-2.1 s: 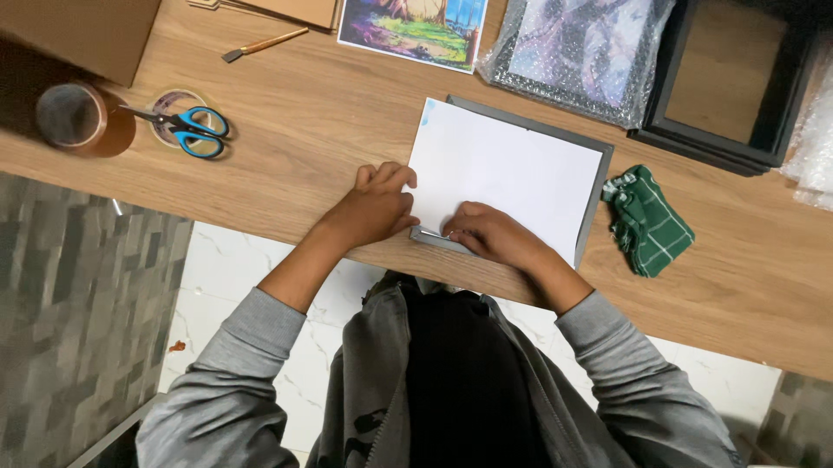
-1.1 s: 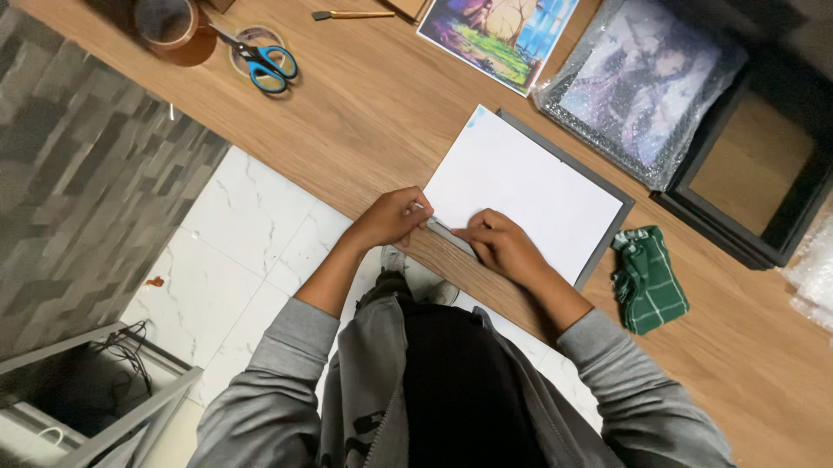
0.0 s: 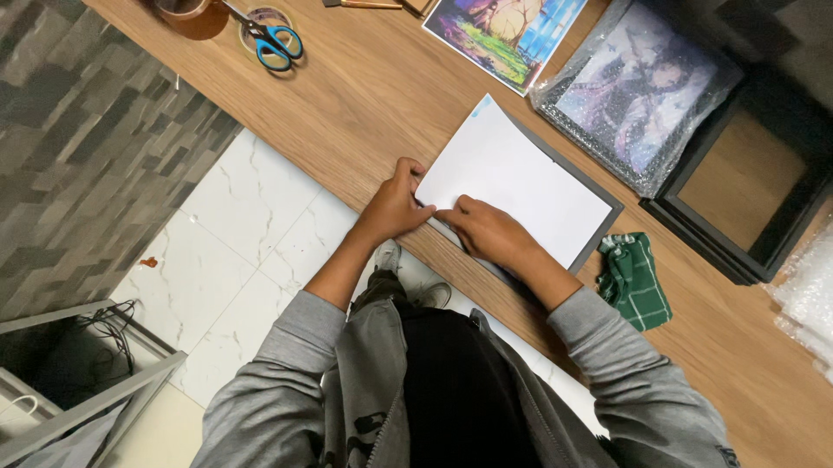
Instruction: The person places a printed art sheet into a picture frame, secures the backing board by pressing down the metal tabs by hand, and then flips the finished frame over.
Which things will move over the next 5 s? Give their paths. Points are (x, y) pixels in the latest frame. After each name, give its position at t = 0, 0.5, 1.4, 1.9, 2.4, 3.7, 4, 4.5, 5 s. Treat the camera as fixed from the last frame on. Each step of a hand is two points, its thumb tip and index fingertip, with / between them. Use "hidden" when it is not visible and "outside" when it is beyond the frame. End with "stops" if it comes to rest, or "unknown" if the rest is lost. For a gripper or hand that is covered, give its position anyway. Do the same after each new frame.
printed art sheet with white back: (513, 187) (512, 190) (515, 188) (512, 187) (528, 195) (532, 201) stops
left hand: (434, 211)/(418, 174) (441, 213)/(420, 175) (440, 211)/(426, 181) (433, 209)/(429, 180) (437, 215)/(454, 169) (443, 218)/(486, 181) (450, 217)/(488, 180) (458, 222)/(489, 176) (457, 222)/(489, 178)
right hand: (456, 229)/(439, 219) (449, 228)/(454, 215) (441, 217)/(454, 215) (439, 215)/(453, 214) (436, 215)/(474, 165) (471, 237)/(506, 181) (488, 244)/(522, 190) (522, 272)/(549, 216) (546, 293)/(569, 229)

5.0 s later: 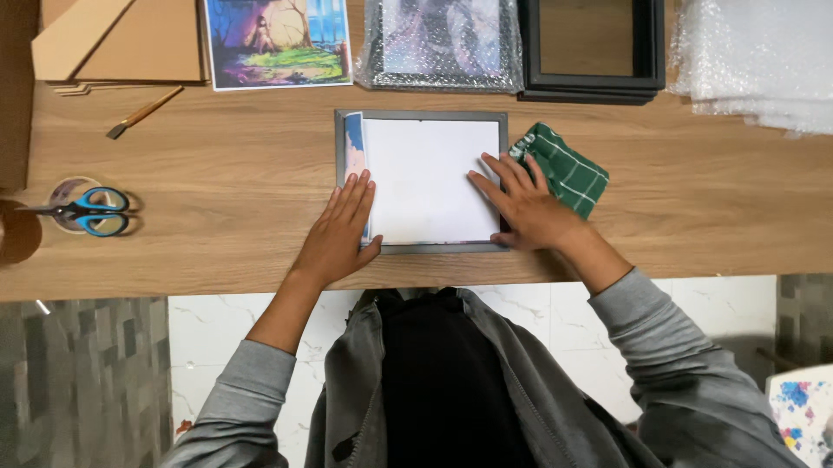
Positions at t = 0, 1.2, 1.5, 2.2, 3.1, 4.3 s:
left hand: (379, 239)/(375, 185) (379, 247)/(363, 206) (370, 248)/(366, 215) (381, 265)/(365, 233) (377, 275)/(370, 251) (410, 257)/(361, 229)
right hand: (494, 241)/(472, 177) (352, 177)/(346, 135) (353, 178)/(342, 135) (351, 186)/(346, 138) (345, 184)/(344, 138) (345, 203)/(351, 156)

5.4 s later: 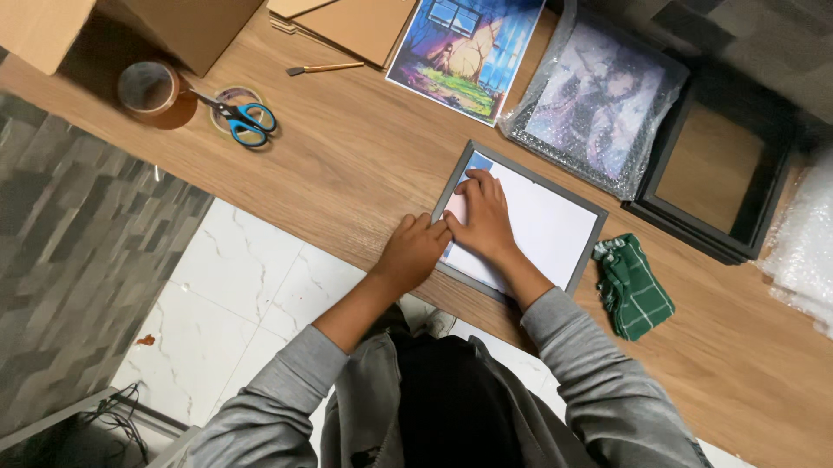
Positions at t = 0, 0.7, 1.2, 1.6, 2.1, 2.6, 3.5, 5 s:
left hand: (438, 244)/(444, 239) (427, 245)/(433, 235) (434, 229)/(433, 228) (436, 233)/(433, 226) (435, 239)/(434, 234) (429, 245)/(432, 231) (427, 251)/(446, 217) (434, 230)/(456, 200)
right hand: (446, 216)/(460, 194) (450, 216)/(463, 193) (456, 204)/(452, 196) (468, 180)/(467, 166) (467, 172)/(471, 156) (458, 197)/(471, 165) (444, 257)/(465, 198) (441, 243)/(472, 182)

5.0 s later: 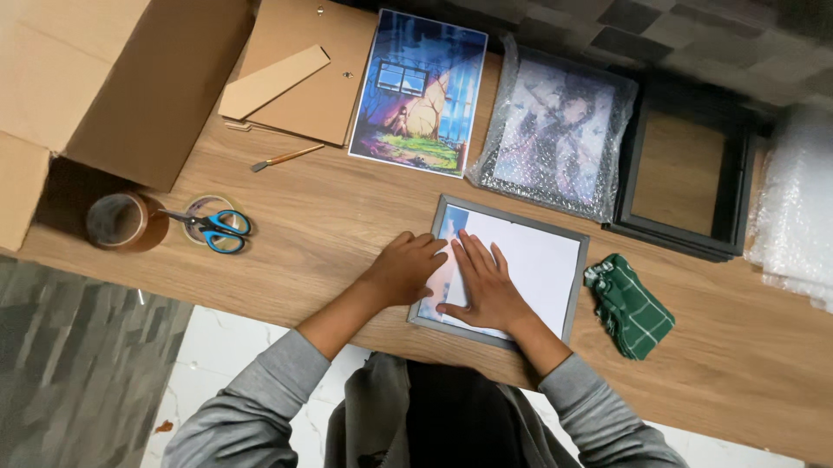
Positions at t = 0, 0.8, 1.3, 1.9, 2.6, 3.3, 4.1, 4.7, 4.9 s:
brown backing board with stand: (302, 70) (302, 70) (302, 70) (302, 70) (302, 70) (312, 66) (320, 87) (437, 182) (504, 255)
left hand: (426, 294)/(441, 260) (426, 317)/(449, 257) (439, 321)/(451, 260) (449, 321)/(462, 291) (362, 230)/(362, 229) (281, 88)/(250, 64) (303, 101)/(284, 85) (412, 214)/(407, 188) (448, 217)/(438, 195)
right hand: (435, 311)/(453, 242) (513, 315)/(541, 254) (525, 319)/(552, 261) (537, 345)/(546, 285) (420, 233)/(425, 213) (339, 120)/(367, 97) (370, 133)/(388, 103) (501, 227)/(511, 194) (574, 261)/(569, 232)

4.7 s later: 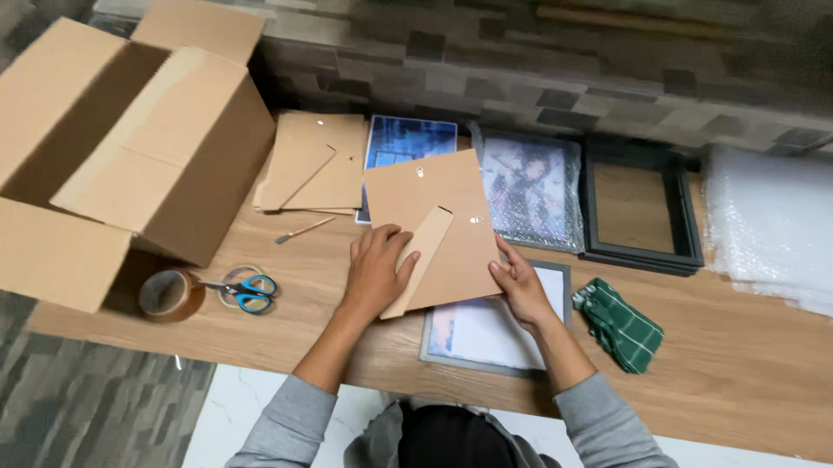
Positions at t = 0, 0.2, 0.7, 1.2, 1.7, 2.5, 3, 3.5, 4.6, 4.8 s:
brown backing board with stand: (432, 231) (499, 286) (523, 307) (519, 305) (506, 305) stops
left hand: (415, 257)/(409, 237) (444, 255)/(434, 239) (444, 298)/(453, 300) (442, 352)/(444, 339) (427, 336)/(435, 322) (437, 338)/(441, 315) (438, 341)/(440, 313) (437, 344)/(439, 312) (436, 345)/(448, 283) (435, 345)/(447, 284)
right hand: (492, 265)/(496, 238) (560, 287)/(551, 264) (594, 291)/(578, 287) (571, 306)/(575, 304) (553, 305)/(561, 298) (543, 305)/(566, 286) stops

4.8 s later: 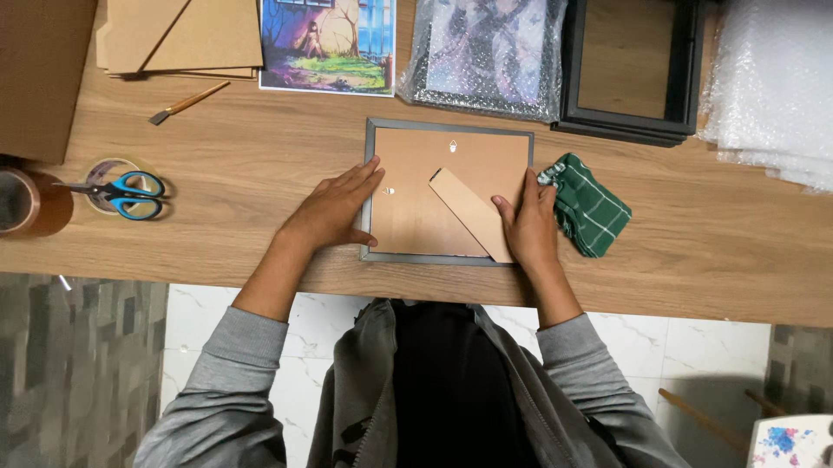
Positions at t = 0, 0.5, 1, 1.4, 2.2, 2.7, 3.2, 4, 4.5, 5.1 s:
left hand: (370, 248)/(381, 174) (368, 252)/(381, 176) (391, 259)/(386, 180) (416, 261)/(418, 193) (428, 254)/(430, 177) (422, 257)/(431, 176) (436, 251)/(448, 184) (498, 245)/(517, 181) (495, 246)/(517, 182) (452, 207)/(447, 154)
right hand: (496, 197)/(529, 169) (496, 204)/(533, 175) (494, 201)/(526, 176) (494, 203)/(526, 176) (463, 245)/(485, 194) (460, 246)/(482, 194) (476, 262)/(495, 198) (501, 264)/(513, 224) (526, 252)/(519, 225) (488, 204)/(490, 199)

